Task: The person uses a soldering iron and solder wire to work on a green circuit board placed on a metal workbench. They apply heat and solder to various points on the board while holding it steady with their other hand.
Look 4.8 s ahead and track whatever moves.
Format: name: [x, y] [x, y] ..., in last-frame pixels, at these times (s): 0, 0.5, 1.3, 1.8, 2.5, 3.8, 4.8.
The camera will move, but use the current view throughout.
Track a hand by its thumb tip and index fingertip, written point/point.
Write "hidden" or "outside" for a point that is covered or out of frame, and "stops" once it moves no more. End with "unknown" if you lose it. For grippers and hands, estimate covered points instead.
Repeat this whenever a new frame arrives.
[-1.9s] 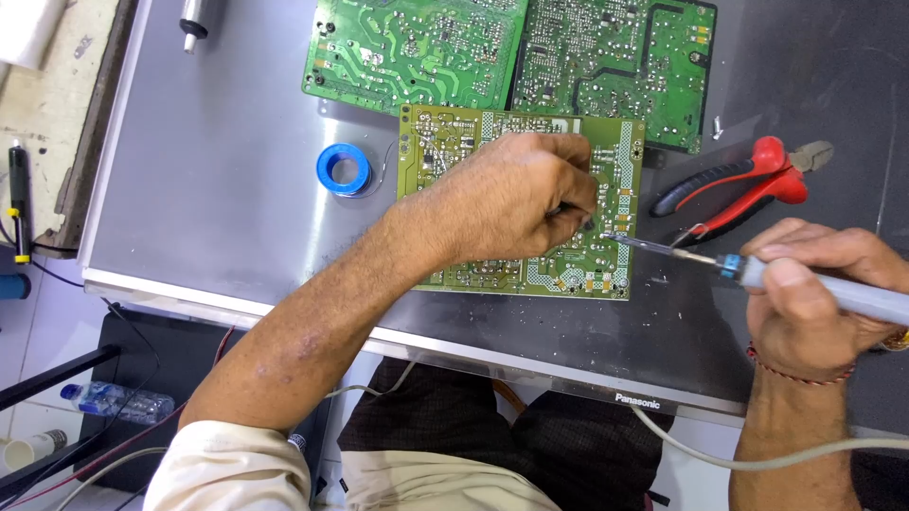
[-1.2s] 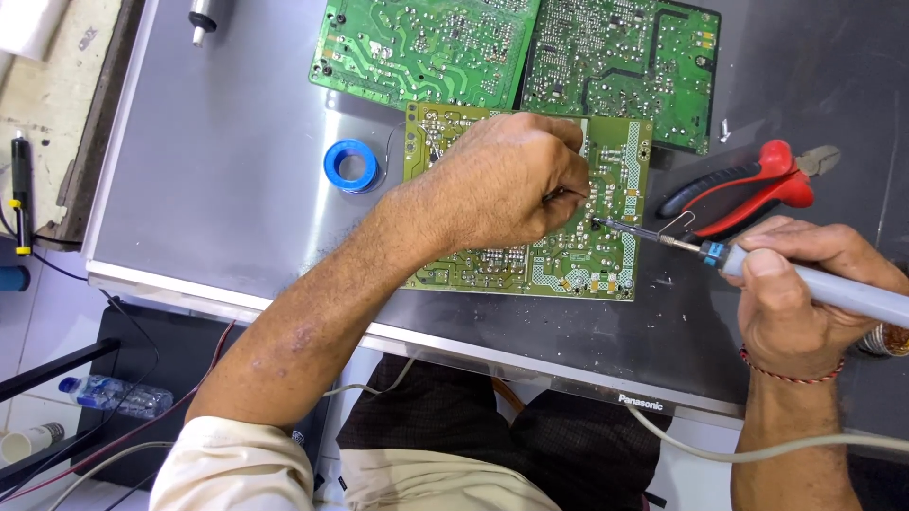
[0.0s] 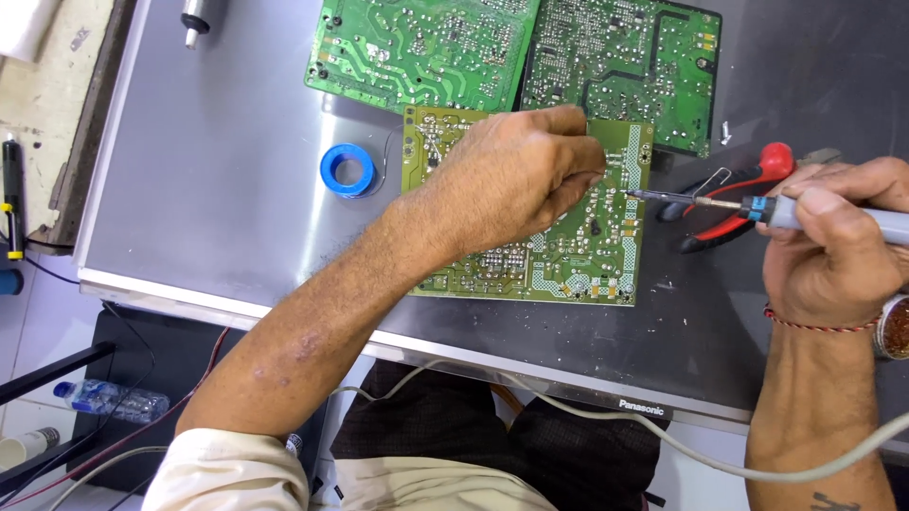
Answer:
right hand: [810, 204]/[816, 208] [792, 202]/[796, 204] [784, 198]/[790, 198] [782, 192]/[786, 197] stops

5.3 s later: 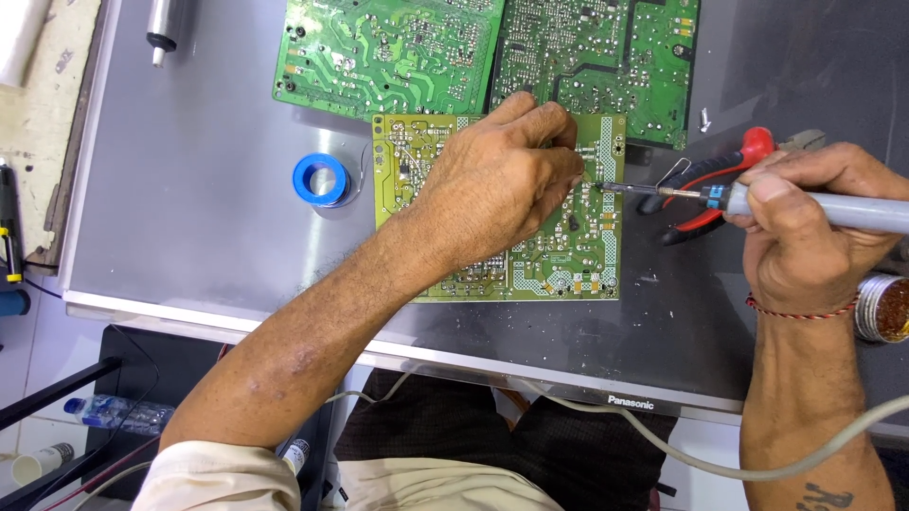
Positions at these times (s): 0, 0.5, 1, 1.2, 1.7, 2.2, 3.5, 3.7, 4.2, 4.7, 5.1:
grey soldering iron: [741, 199] [741, 198] [741, 199] [741, 199] [740, 200] [739, 201] [739, 200] [738, 200] [740, 202] [740, 204] [766, 196]
left hand: [573, 167]/[569, 181] [567, 168]/[569, 185] [575, 173]/[574, 178] [574, 170]/[573, 179] [577, 172]/[576, 175] [570, 169]/[569, 184] [585, 174]/[572, 170] [584, 170]/[575, 170] [576, 167]/[571, 165] [574, 168]/[573, 165] [577, 160]/[570, 148]
right hand: [761, 184]/[762, 183] [759, 178]/[763, 185] [759, 179]/[762, 187] [760, 182]/[762, 186] [760, 179]/[763, 187] [758, 180]/[760, 190] [757, 183]/[764, 189] [758, 184]/[762, 190] [760, 186]/[764, 189] [759, 184]/[764, 190] [799, 184]/[790, 182]

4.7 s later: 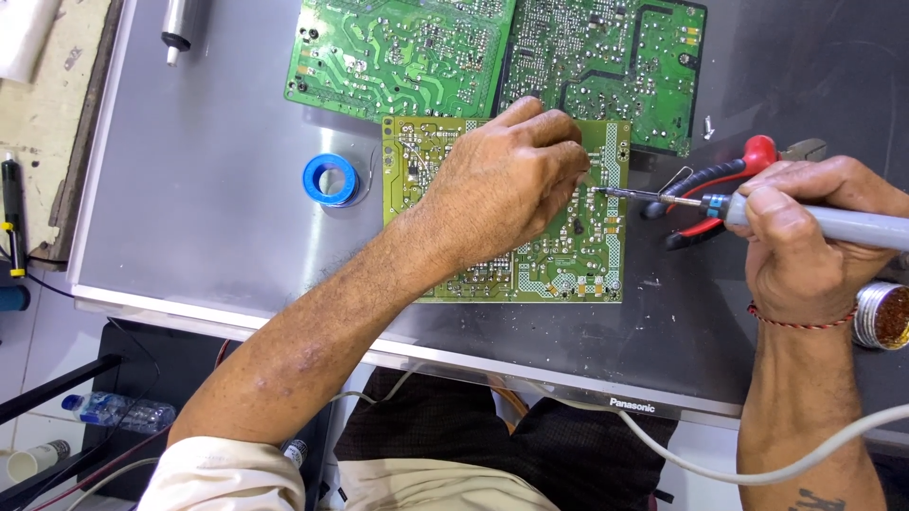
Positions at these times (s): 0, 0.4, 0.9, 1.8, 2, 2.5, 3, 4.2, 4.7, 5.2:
grey soldering iron: [743, 210] [768, 203] [748, 204] [723, 222] stops
small metal tweezers: hidden [541, 218] [550, 189] [539, 186] [537, 186] [537, 185] [538, 186] hidden hidden hidden
left hand: [580, 172]/[579, 169] [583, 164]/[577, 153] [561, 162]/[554, 166] [554, 188]/[546, 198] [535, 183]/[530, 202] [544, 185]/[538, 200] [545, 185]/[538, 200] [553, 193]/[550, 198] [548, 190]/[545, 199] [548, 187]/[542, 200]
right hand: [762, 191]/[766, 197] [801, 191]/[792, 190] [775, 192]/[770, 192] [742, 205]/[748, 205] stops

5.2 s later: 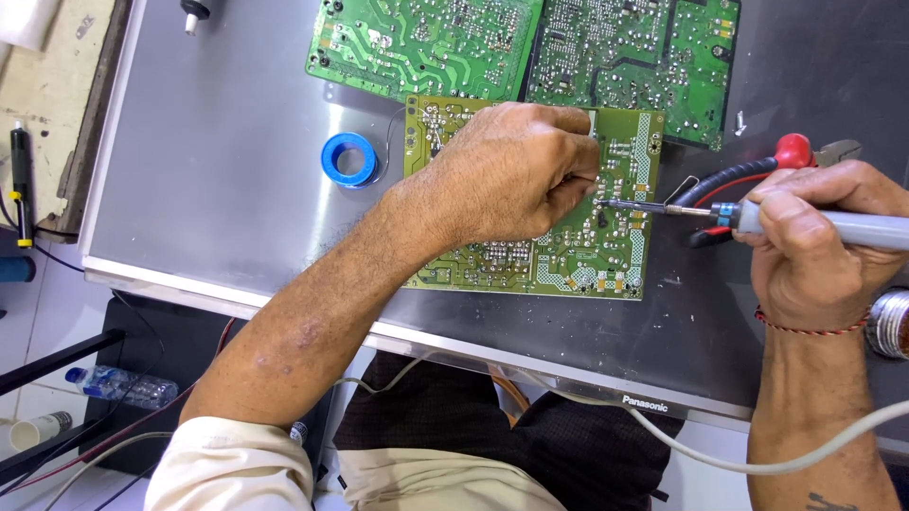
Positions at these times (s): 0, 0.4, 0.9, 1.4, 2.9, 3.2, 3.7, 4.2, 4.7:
grey soldering iron: [751, 217] [750, 217] [752, 216] [751, 217] [751, 210] [767, 199] [755, 197] stops
right hand: [775, 202]/[778, 206] [773, 199]/[774, 203] [775, 199]/[778, 206] [773, 201]/[781, 207] [775, 197]/[783, 205] [792, 181]/[793, 197] [775, 166]/[787, 207] [774, 165]/[786, 208] [774, 176]/[786, 210]

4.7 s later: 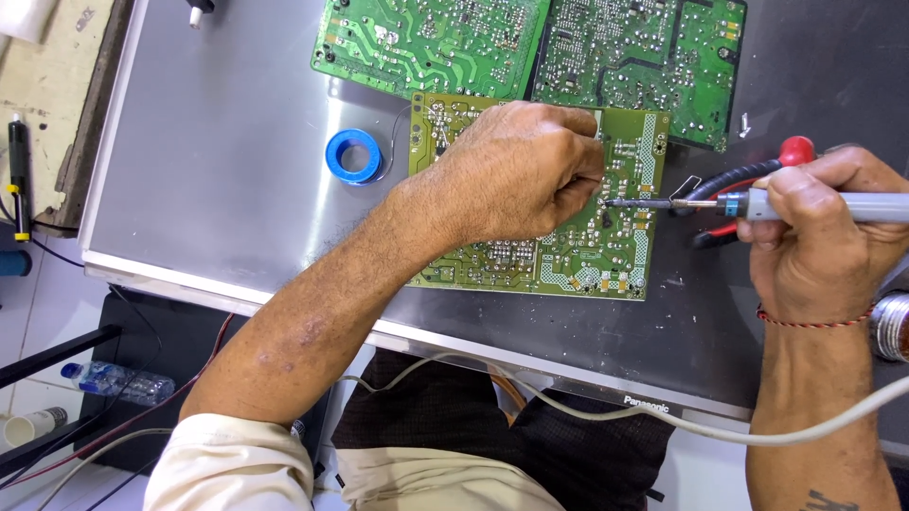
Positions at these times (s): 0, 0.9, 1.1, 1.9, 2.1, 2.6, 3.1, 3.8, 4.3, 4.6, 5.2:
grey soldering iron: [758, 204] [759, 208] [758, 208] [752, 226] stops
right hand: [779, 178]/[790, 212] [787, 181]/[790, 209] [787, 182]/[786, 206] [776, 215]/[789, 209] [777, 209]/[786, 207] stops

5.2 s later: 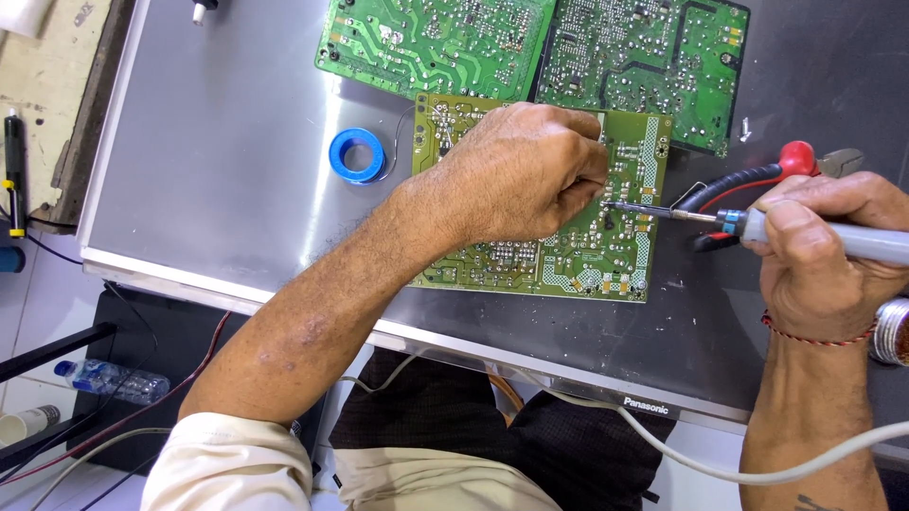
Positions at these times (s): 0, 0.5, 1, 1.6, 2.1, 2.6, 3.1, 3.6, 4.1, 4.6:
grey soldering iron: [756, 227] [755, 227] [755, 227] [768, 233] [761, 238] [751, 237] [749, 238] [748, 237] [748, 238] [744, 248]
left hand: [573, 180]/[555, 199] [570, 177]/[556, 199] [572, 180]/[556, 199] [569, 185]/[562, 200] [561, 195]/[559, 218] [555, 197]/[556, 216] stops
right hand: [780, 210]/[793, 218] [781, 211]/[792, 216] [781, 211]/[795, 220] [795, 216]/[809, 218] [786, 220]/[792, 223] [770, 220]/[776, 223] [770, 218]/[776, 222] [772, 222]/[781, 225] [772, 219]/[778, 225] [767, 234]/[774, 229]

